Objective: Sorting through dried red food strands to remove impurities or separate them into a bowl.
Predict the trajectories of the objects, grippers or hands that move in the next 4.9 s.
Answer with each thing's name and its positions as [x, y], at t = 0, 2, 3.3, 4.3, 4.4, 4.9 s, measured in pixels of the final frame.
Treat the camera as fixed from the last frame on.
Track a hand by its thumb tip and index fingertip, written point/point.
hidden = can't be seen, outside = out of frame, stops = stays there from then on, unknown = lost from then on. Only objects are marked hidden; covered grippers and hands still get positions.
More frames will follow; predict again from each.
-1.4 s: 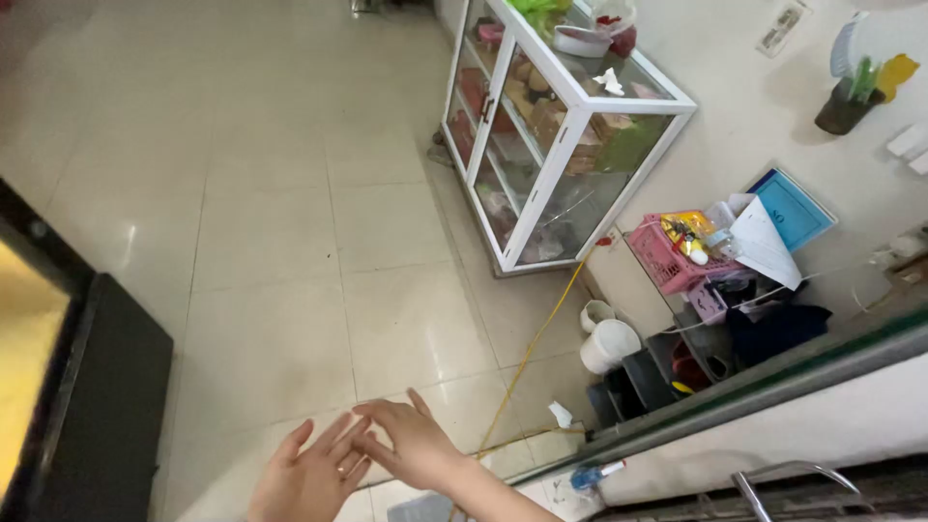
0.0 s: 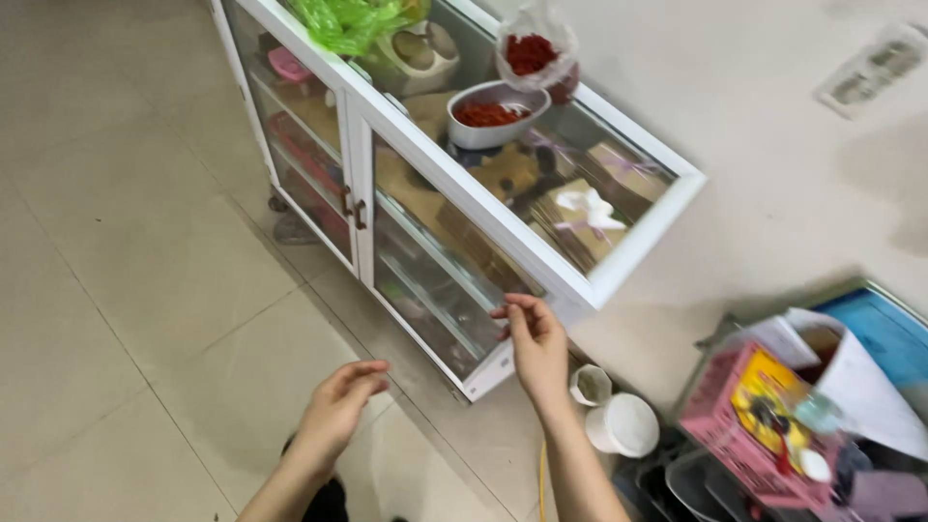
clump of dried red strands: hidden hidden [468, 183] [453, 204] stops
left hand: [372, 376]/[383, 367] [442, 16]/[435, 8] [441, 172]/[449, 174] [447, 196]/[448, 199] stops
right hand: [510, 310]/[502, 302] [504, 181]/[512, 174] [471, 188]/[470, 192] [465, 210]/[464, 210] [473, 211]/[471, 211] [455, 206]/[457, 205]

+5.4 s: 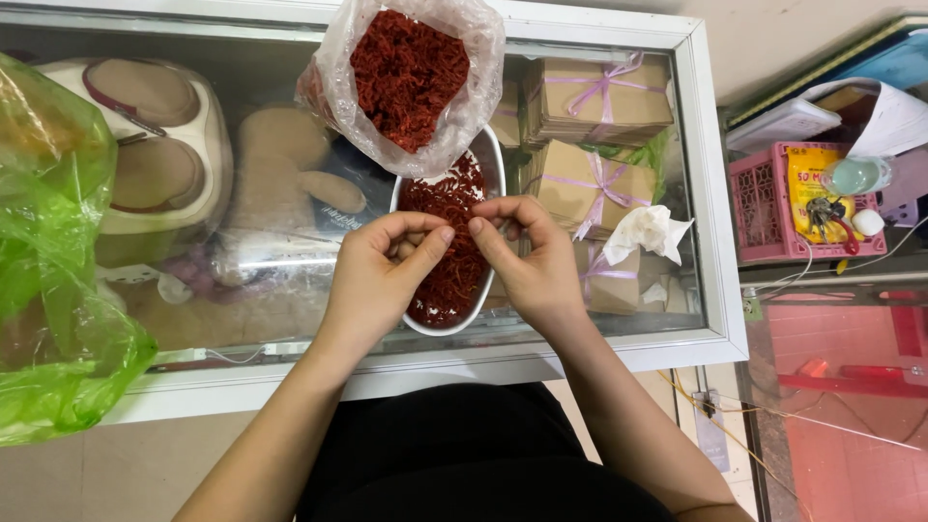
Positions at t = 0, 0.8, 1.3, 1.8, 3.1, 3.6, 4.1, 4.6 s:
clump of dried red strands: [460, 222] [448, 231] [457, 233] [465, 226] [454, 227] [441, 229] [445, 236] [447, 236]
left hand: [445, 236]/[445, 229] [436, 236]/[429, 188] [450, 252]/[431, 196] [451, 247]/[451, 229] [435, 238]/[433, 234] stops
right hand: [476, 227]/[481, 217] [464, 247]/[463, 236] [478, 233]/[483, 225] [496, 220]/[498, 215] [486, 217]/[488, 215] [458, 241]/[457, 228] [453, 252]/[460, 240] [453, 249]/[459, 240]

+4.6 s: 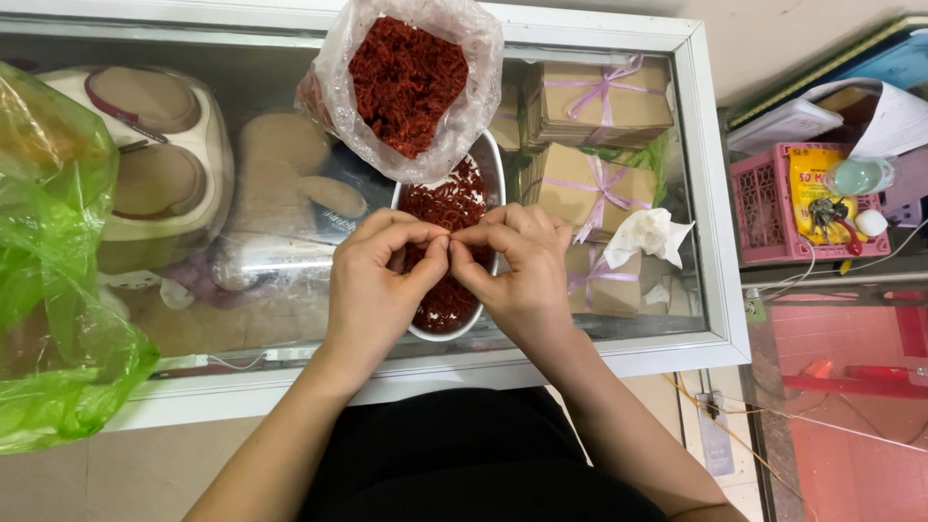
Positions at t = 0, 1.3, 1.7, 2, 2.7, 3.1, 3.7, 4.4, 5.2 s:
clump of dried red strands: hidden hidden hidden hidden hidden hidden hidden [452, 206] [480, 221]
left hand: [443, 245]/[440, 234] [440, 250]/[430, 243] [444, 258]/[427, 242] [433, 251]/[427, 238] [419, 233]/[414, 216] [391, 146]/[340, 137] [371, 167]/[340, 160] [418, 218]/[427, 179] [442, 182]/[408, 120]
right hand: [455, 251]/[461, 241] [484, 238]/[480, 231] [457, 162]/[462, 148] [428, 97]/[440, 81] [429, 95]/[430, 80] [422, 162]/[427, 131] [408, 132]/[415, 116] [479, 194]/[462, 194] [496, 228]/[488, 221]

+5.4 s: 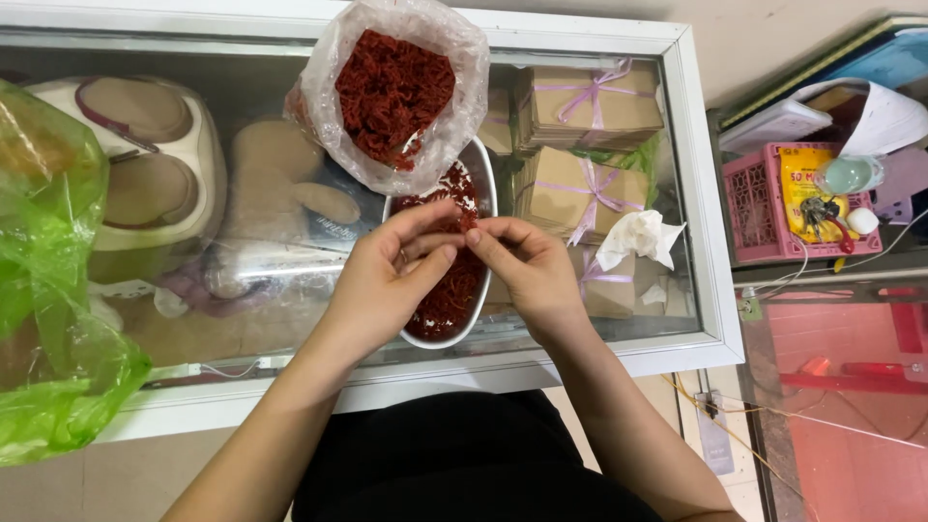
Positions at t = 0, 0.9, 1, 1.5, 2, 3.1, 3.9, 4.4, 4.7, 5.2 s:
clump of dried red strands: [463, 228] [469, 230] [452, 221] hidden hidden [460, 238] [446, 246] [451, 244] [452, 249] [424, 247]
left hand: [449, 249]/[450, 204] [458, 238]/[463, 220] [450, 229]/[455, 216] [444, 247]/[440, 236] [434, 254]/[441, 232] [449, 250]/[454, 232] [441, 253]/[441, 246] [441, 255]/[442, 241] [442, 261]/[443, 253] [420, 252]/[421, 247]
right hand: [479, 239]/[473, 232] [479, 240]/[482, 231] [496, 222]/[498, 216] [484, 237]/[488, 217] [493, 240]/[494, 222] [469, 258]/[469, 243] [486, 244]/[484, 245] [458, 263]/[463, 253] [464, 260]/[468, 254] [479, 248]/[472, 252]

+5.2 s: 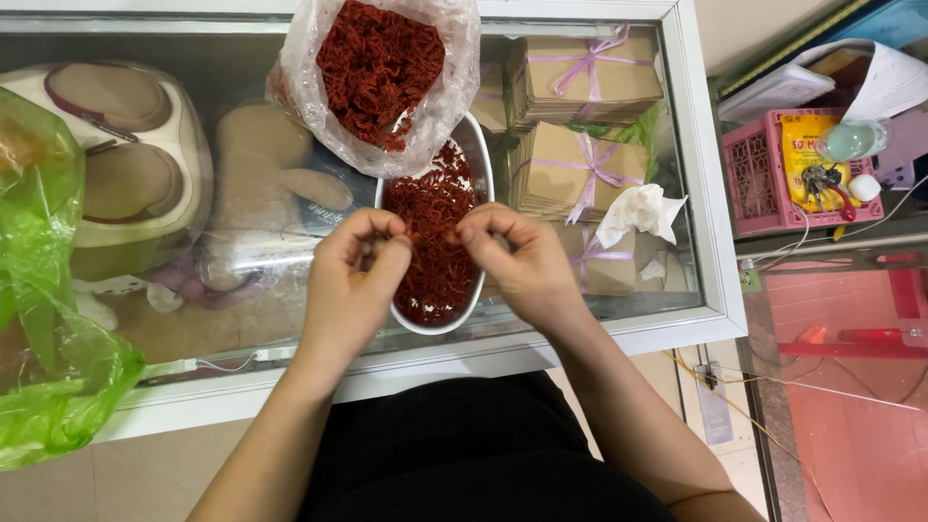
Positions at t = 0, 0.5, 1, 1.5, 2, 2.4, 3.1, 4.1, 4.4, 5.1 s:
clump of dried red strands: [410, 238] [439, 229] [442, 236] [439, 241] [437, 246] [441, 247] [433, 254] hidden hidden hidden
left hand: [407, 243]/[407, 238] [431, 241]/[430, 232] [430, 243]/[432, 235] [418, 253]/[415, 238] [426, 254]/[422, 242] [428, 255]/[425, 246] [424, 258]/[419, 248] [423, 257]/[419, 238] [411, 252]/[411, 234] [390, 222]/[393, 201]
right hand: [469, 236]/[461, 240] [451, 244]/[456, 234] [457, 237]/[455, 243] [465, 232]/[460, 213] [450, 265]/[456, 246] [460, 255]/[462, 249] [445, 259]/[450, 245] [453, 217]/[457, 201] [396, 108]/[407, 92] [451, 187]/[455, 176]

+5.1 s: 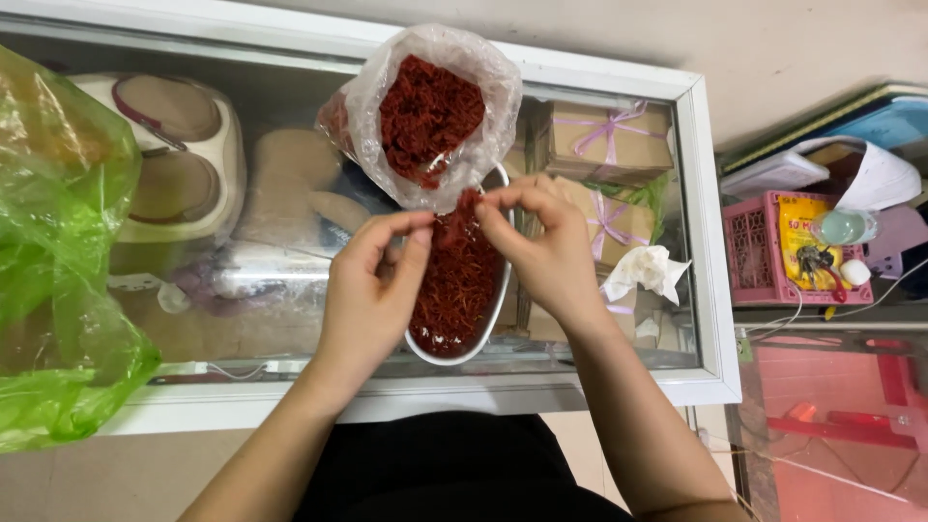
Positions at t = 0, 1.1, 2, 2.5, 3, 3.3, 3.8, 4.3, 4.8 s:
clump of dried red strands: [463, 216] [431, 256] [472, 256] [463, 243] [461, 249] [452, 248] [462, 256] [469, 263] [478, 253]
left hand: [428, 241]/[431, 223] [414, 246]/[433, 235] [466, 262]/[467, 258] [456, 255]/[457, 251] [452, 254]/[455, 250] [444, 251]/[446, 248] [447, 255]/[452, 260] [461, 269]/[462, 263] [459, 252]/[465, 250]
right hand: [485, 215]/[489, 205] [503, 249]/[500, 248] [485, 264]/[488, 264] [493, 250]/[479, 243] [484, 255]/[482, 248] [481, 259]/[484, 257] [486, 260]/[485, 254] [479, 269]/[483, 273] [471, 273]/[478, 258]

